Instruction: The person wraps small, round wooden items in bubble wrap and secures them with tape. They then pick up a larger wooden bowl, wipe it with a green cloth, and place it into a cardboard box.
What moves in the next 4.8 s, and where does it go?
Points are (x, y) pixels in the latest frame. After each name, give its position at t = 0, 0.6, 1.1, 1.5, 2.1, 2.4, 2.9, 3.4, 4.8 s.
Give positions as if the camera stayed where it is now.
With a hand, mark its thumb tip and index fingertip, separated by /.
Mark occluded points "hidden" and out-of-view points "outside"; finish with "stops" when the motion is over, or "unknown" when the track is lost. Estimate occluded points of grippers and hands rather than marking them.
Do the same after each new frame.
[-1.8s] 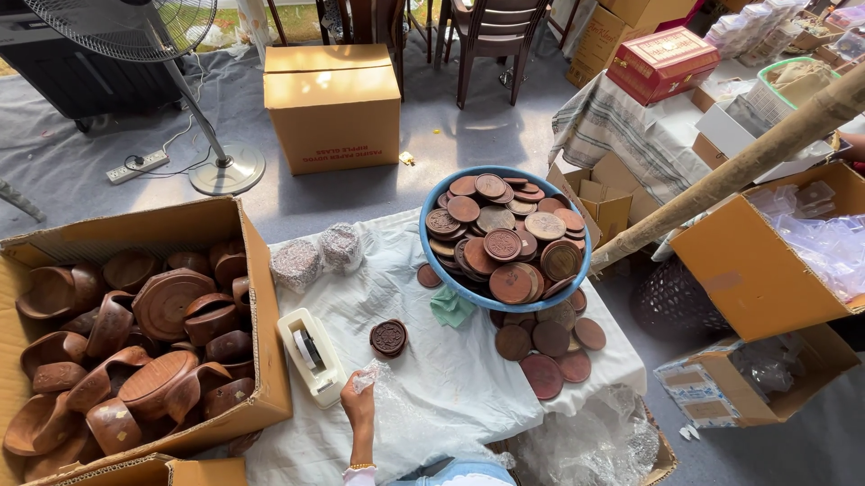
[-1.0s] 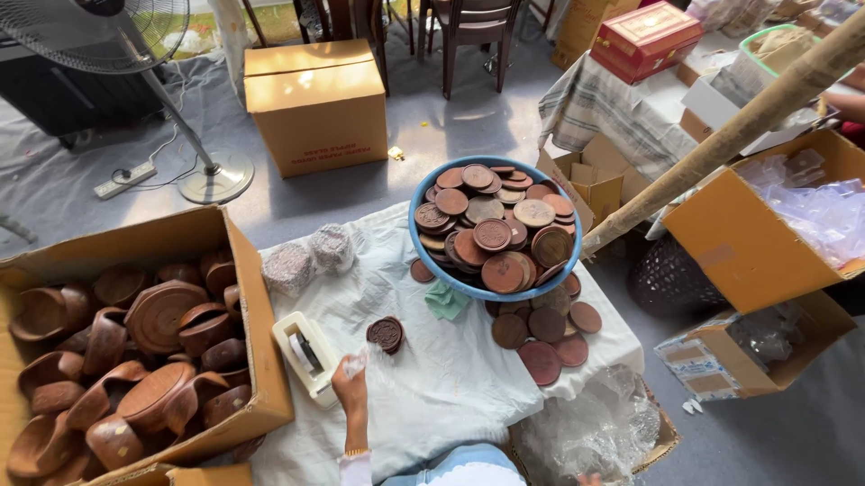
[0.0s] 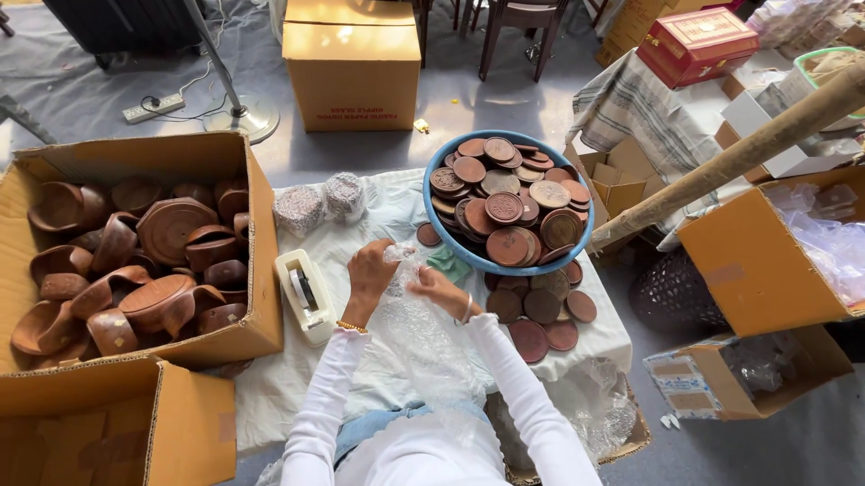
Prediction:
stack of round wooden coasters: (388, 284) (388, 284) (388, 284) (388, 284) (383, 299) (382, 302) (384, 303) (395, 295) (391, 288)
bubble wrap sheet: (416, 324) (388, 294) (382, 295) (384, 300) (384, 309) (382, 306) (379, 293) (392, 299) (389, 302)
left hand: (402, 252)/(391, 246) (350, 240)/(346, 267) (348, 263)/(339, 273) (348, 268)/(342, 278) (352, 276)/(340, 273) (354, 271)/(340, 275) (341, 251)/(342, 236) (408, 326)/(396, 262) (387, 313)/(383, 289)
right hand: (412, 284)/(415, 275) (425, 241)/(428, 254) (414, 246)/(423, 247) (416, 259)/(409, 259) (374, 322)/(372, 280) (376, 324)/(372, 282) (380, 325)/(374, 284) (386, 326)/(389, 267) (397, 310)/(401, 270)

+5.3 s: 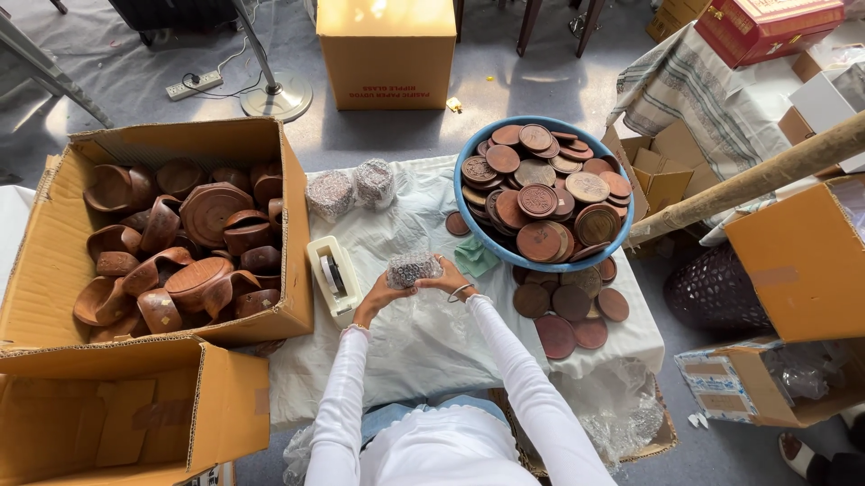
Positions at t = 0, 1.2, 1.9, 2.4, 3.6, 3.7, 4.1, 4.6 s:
stack of round wooden coasters: (412, 270) (412, 285) (426, 292) (413, 289) (405, 291) stops
bubble wrap sheet: (412, 279) (414, 286) (418, 292) (410, 292) (404, 290) stops
left hand: (416, 293)/(410, 265) (377, 257)/(380, 273) (366, 284)/(373, 270) (374, 295)/(378, 280) (388, 278)/(393, 273) (387, 275)/(390, 272) (389, 275)/(393, 275) (391, 313)/(364, 280)
right hand: (414, 286)/(426, 254) (451, 257)/(431, 262) (442, 314)/(446, 273) (441, 284)/(441, 274) (430, 286)/(428, 281) (449, 260)/(453, 258) (417, 278)/(411, 244) (410, 281)/(407, 273)

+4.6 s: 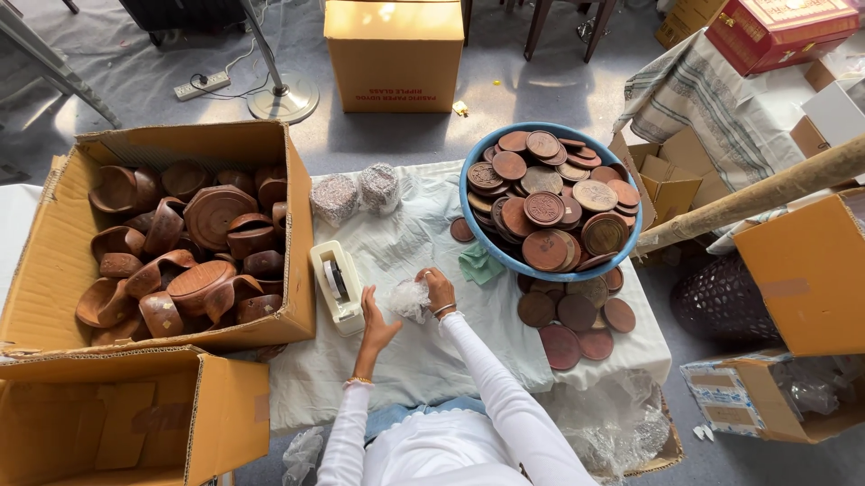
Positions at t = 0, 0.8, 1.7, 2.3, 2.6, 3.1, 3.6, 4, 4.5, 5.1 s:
left hand: (399, 319)/(374, 285) (405, 298)/(381, 286) (408, 305)/(404, 286) (407, 298)/(403, 276) (413, 301)/(409, 276) (410, 305)/(409, 280) (417, 306)/(418, 289) (418, 309)/(421, 284) (424, 309)/(430, 285) (430, 316)/(433, 283)
right hand: (419, 287)/(417, 279) (418, 313)/(420, 297) (405, 309)/(423, 281) (420, 295)/(424, 295) (420, 299)/(427, 293) (422, 292)/(429, 286) (426, 292)/(440, 291) (434, 298)/(436, 299) (427, 289)/(430, 281) (339, 301)/(344, 304)

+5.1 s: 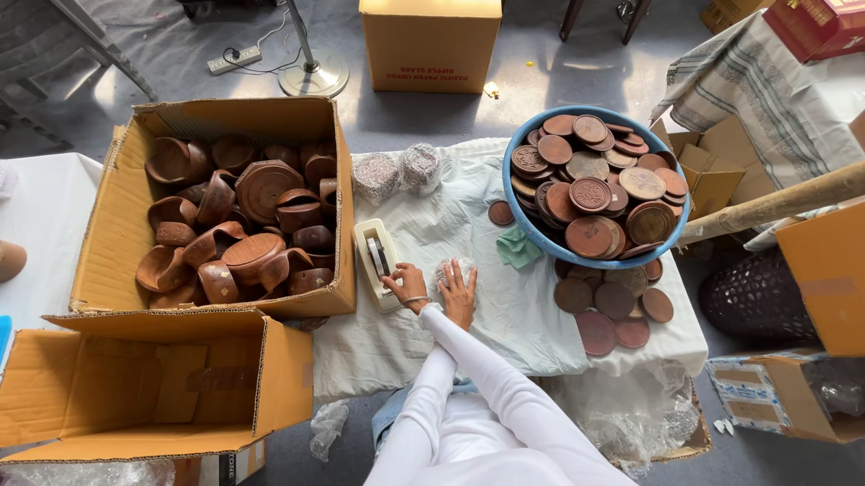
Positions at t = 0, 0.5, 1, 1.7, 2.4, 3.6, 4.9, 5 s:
left hand: (468, 298)/(474, 265) (474, 301)/(475, 259) (476, 303)/(477, 261) (480, 287)/(468, 255) (468, 271)/(458, 253) (472, 278)/(450, 244) (448, 272)/(438, 269) (450, 276)/(437, 267)
right hand: (381, 279)/(385, 282) (394, 306)/(401, 315) (399, 299)/(408, 297) (470, 237)/(466, 246) (473, 262)/(479, 271) (469, 263)/(485, 245) (479, 260)/(485, 271) (479, 256)/(493, 246)

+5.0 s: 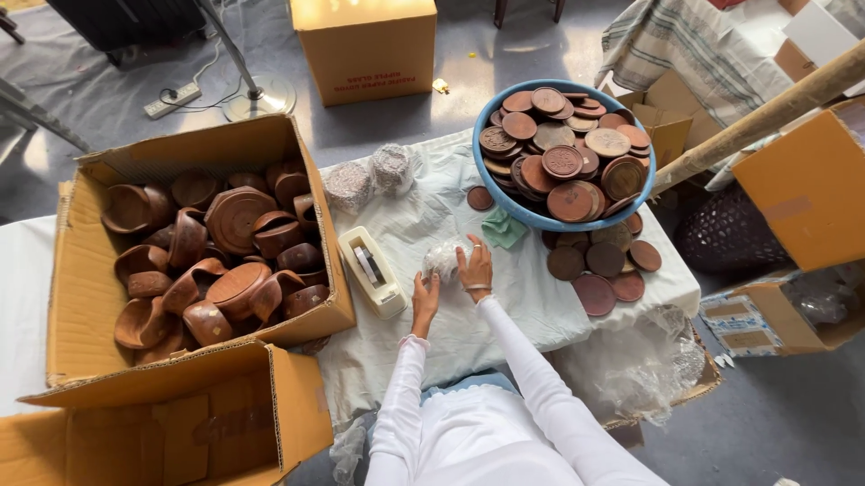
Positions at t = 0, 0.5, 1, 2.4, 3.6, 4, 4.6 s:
stack of round wooden coasters: (443, 259) (450, 268) (450, 268) (450, 268) (450, 268) (445, 272) (439, 277)
bubble wrap sheet: (443, 258) (450, 267) (450, 267) (450, 267) (450, 267) (445, 271) (441, 276)
left hand: (434, 272)/(419, 267) (417, 308)/(417, 304) (411, 310)/(407, 307) (451, 285)/(457, 281) (438, 276)/(438, 271) stops
right hand: (458, 246)/(469, 233) (375, 284)/(381, 292) (400, 318)/(409, 323) (485, 263)/(473, 281) (456, 287)/(451, 295) (443, 277)/(451, 292) (446, 284)/(458, 296)

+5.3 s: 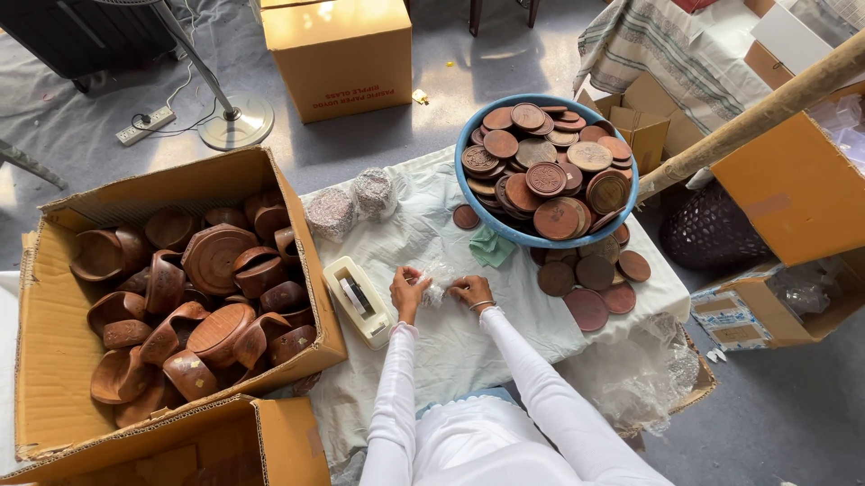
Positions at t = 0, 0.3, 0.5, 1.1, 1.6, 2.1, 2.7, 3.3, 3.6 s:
left hand: (430, 279)/(415, 273) (433, 283)/(414, 271) (432, 286)/(412, 273) (443, 304)/(403, 267) (437, 311)/(416, 273) (437, 287)/(419, 268) (443, 284)/(423, 269) (441, 264)/(420, 266) (438, 285)/(398, 279)
right hand: (447, 290)/(447, 287) (449, 291)/(456, 288) (448, 291)/(453, 288) (446, 287)/(445, 271) (428, 287)/(433, 266) (424, 273)/(422, 268) (354, 297)/(366, 298) (370, 317)/(382, 322) (378, 311)/(383, 308)

